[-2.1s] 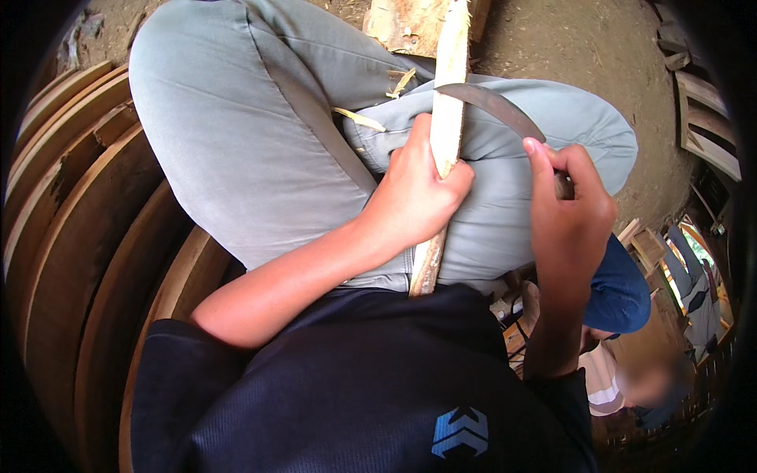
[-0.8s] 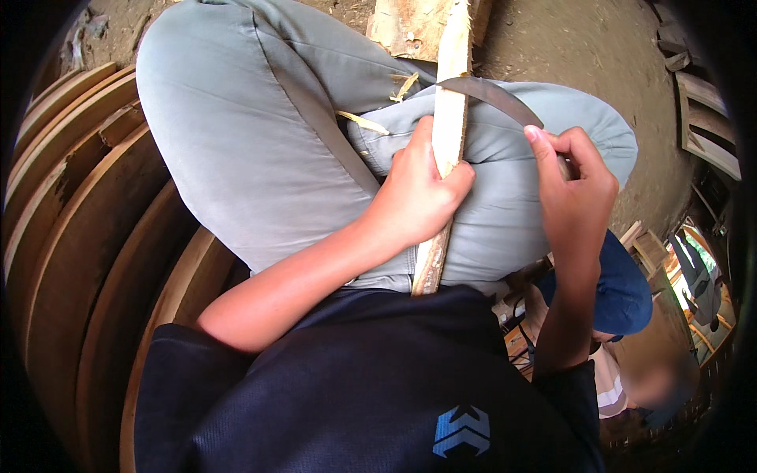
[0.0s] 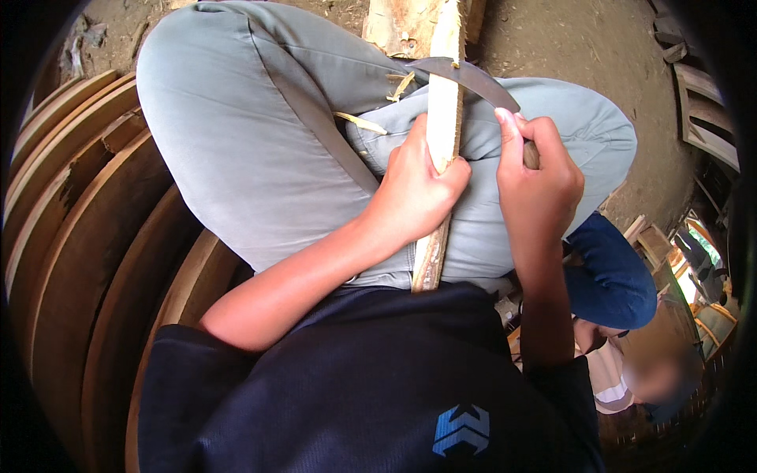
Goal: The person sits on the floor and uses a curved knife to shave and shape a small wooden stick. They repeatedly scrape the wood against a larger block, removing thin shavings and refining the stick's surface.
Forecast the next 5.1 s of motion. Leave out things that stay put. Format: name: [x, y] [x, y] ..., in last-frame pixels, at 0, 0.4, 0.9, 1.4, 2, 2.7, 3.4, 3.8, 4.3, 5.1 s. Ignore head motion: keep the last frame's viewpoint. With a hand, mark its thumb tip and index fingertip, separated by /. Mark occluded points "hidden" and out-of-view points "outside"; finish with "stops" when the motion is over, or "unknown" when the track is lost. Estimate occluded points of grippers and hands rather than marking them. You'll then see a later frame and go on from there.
curved knife with wooden handle: [506, 103] [493, 80] [520, 106] [506, 97] [506, 88] [521, 96] [508, 101] [491, 96] [510, 91] [536, 97]
right hand: [504, 120]/[519, 133] [497, 93]/[513, 104] [526, 119]/[543, 137] [504, 110]/[520, 126] [513, 105]/[526, 115] [531, 108]/[550, 121] [509, 122]/[525, 132] [492, 116]/[507, 126] [518, 107]/[534, 118] [545, 110]/[560, 125]

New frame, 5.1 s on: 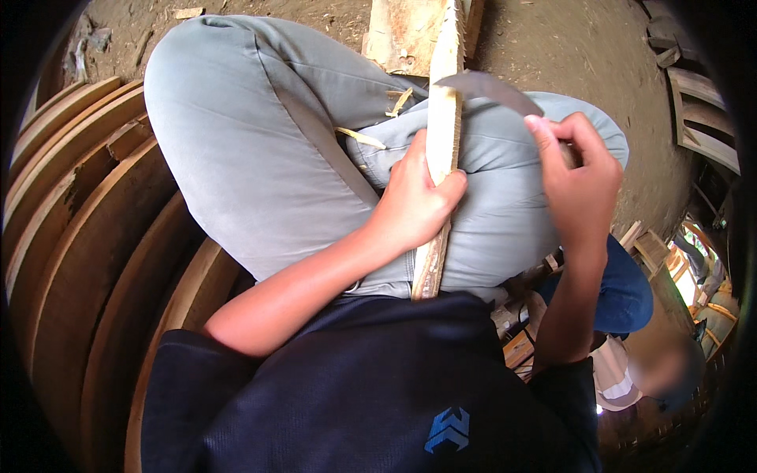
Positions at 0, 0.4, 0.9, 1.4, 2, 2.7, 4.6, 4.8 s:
pointed wooden stick: [444, 137] [442, 138] [452, 131] [446, 131] [445, 132] [435, 129] [565, 128] [566, 129]
curved knife with wooden handle: [530, 110] [520, 107] [512, 63] [506, 76] [521, 89] [524, 143] [591, 178] [591, 180]
left hand: [458, 177]/[446, 151] [457, 176]/[449, 146] [461, 176]/[450, 145] [458, 172]/[448, 149] [458, 172]/[450, 146] [458, 154]/[434, 133] [364, 105]/[371, 93] [371, 68]/[372, 63]
right hand: [539, 122]/[553, 136] [527, 118]/[543, 128] [524, 75]/[539, 88] [507, 89]/[518, 95] [536, 110]/[544, 112] [497, 168]/[510, 166] [547, 195]/[573, 192] [549, 196]/[573, 192]

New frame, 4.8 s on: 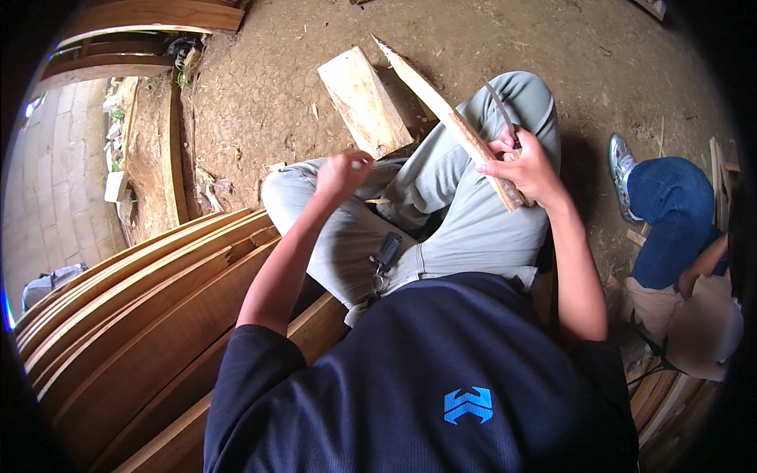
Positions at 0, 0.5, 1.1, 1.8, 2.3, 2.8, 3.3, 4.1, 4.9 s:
pointed wooden stick: [450, 119] [451, 123] [452, 123] [452, 124] [452, 123] [450, 122] [445, 123] [372, 149] [366, 157]
curved knife with wooden handle: [511, 128] [509, 127] [511, 127] [510, 129] [510, 128] [509, 127] [504, 126] [415, 149] [392, 149]
long thin wood shaving: [378, 201] [378, 201] [378, 202] [334, 92] stops
left hand: [368, 165]/[370, 162] [381, 190]/[390, 181] [370, 191]/[373, 179] [390, 211]/[376, 204] [392, 217]/[385, 208] [361, 151]/[349, 133] [385, 153]/[377, 148] [398, 169]/[397, 159] [401, 178]/[394, 162]
right hand: [484, 166]/[509, 148] [483, 165]/[508, 148] [485, 166]/[508, 146] [485, 166]/[508, 147] [484, 166]/[508, 147] [485, 165]/[509, 146] [474, 168]/[499, 148] [406, 167]/[422, 160] [450, 199]/[461, 160]

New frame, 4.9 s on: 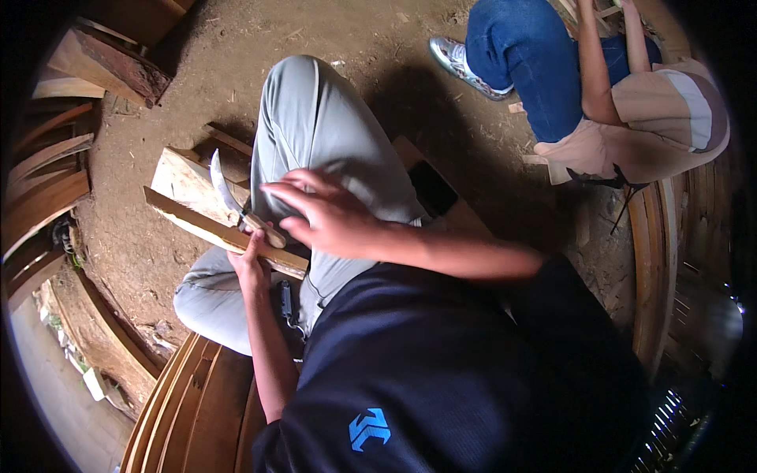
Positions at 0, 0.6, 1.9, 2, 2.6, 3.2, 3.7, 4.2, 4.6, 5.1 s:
pointed wooden stick: [222, 235] [222, 237] [224, 235] [222, 235] [226, 226] [221, 217] [218, 223] [219, 226] [216, 229] [211, 241]
curved knife with wooden handle: [238, 213] [237, 213] [242, 213] [242, 212] [245, 202] [250, 191] [222, 149] [227, 134] [205, 151] [209, 117]
left hand: [259, 232]/[249, 221] [256, 229]/[247, 226] [262, 229]/[252, 225] [261, 228]/[251, 225] [266, 218]/[254, 215] [262, 211]/[246, 206] [245, 221]/[241, 217] [245, 221]/[241, 217] [239, 221]/[232, 222] [229, 229]/[221, 233]
right hand: [294, 224]/[278, 186] [442, 213]/[449, 192] [433, 199]/[443, 174] [434, 197]/[441, 174] [438, 139]/[444, 124] [251, 200]/[257, 195] [227, 149]/[235, 148] [226, 137]/[239, 135] [215, 151]/[212, 142] [214, 126]/[217, 115]

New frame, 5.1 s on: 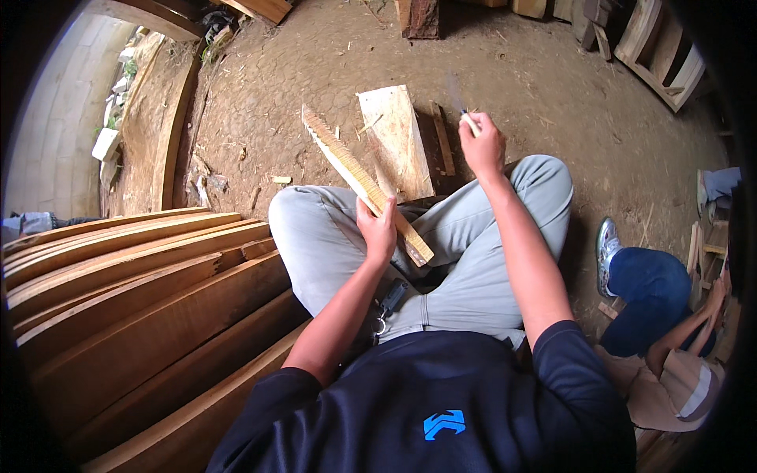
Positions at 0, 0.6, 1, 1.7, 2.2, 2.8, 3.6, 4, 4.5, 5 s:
pointed wooden stick: [365, 187] [362, 186] [363, 186] [353, 187] [323, 194] [331, 184] [365, 176] [389, 179] stops
curved knife with wooden handle: [464, 112] [441, 112] [454, 112] [419, 136] [456, 139] [468, 146] [478, 136] [476, 137] [443, 141] [444, 138]
left hand: [391, 197]/[378, 191] [390, 197]/[377, 191] [392, 198]/[378, 191] [385, 196]/[370, 191] [353, 191]/[327, 185] [364, 189]/[345, 184] [390, 190]/[377, 180] [408, 199]/[400, 183] stops
right hand: [461, 123]/[468, 117] [446, 125]/[450, 115] [455, 121]/[460, 114] [432, 148]/[432, 137] [463, 149]/[464, 142] [481, 161]/[483, 148] [495, 147]/[496, 135] [488, 145]/[491, 136] [452, 154]/[453, 140] [447, 155]/[453, 141]

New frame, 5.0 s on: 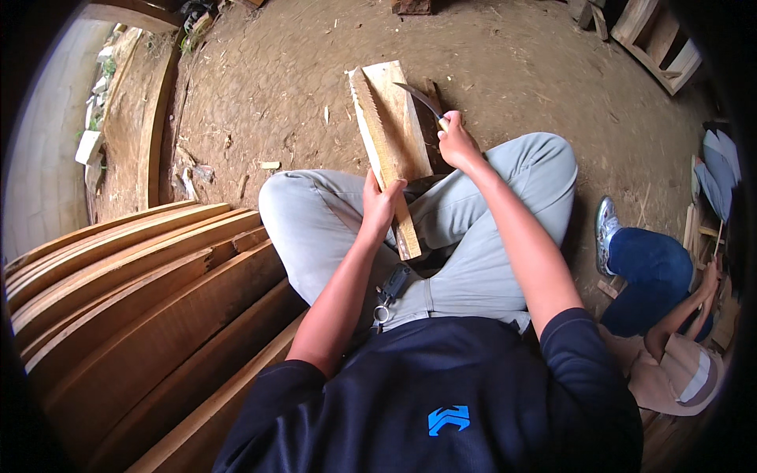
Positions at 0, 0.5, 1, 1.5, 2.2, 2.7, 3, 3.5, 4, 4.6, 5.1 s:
curved knife with wooden handle: [439, 115] [433, 107] [433, 103] [434, 103] [435, 102] [430, 89] [432, 97] [436, 101] [432, 96] [437, 96] [437, 84]
right hand: [442, 132]/[448, 118] [434, 114]/[440, 112] [434, 112]/[439, 108] [436, 113]/[441, 106] [432, 111]/[439, 103] [430, 106]/[435, 97] [433, 114]/[440, 104] [432, 114]/[440, 101] [434, 110]/[440, 96] [437, 105]/[443, 97] [438, 91]/[442, 85]

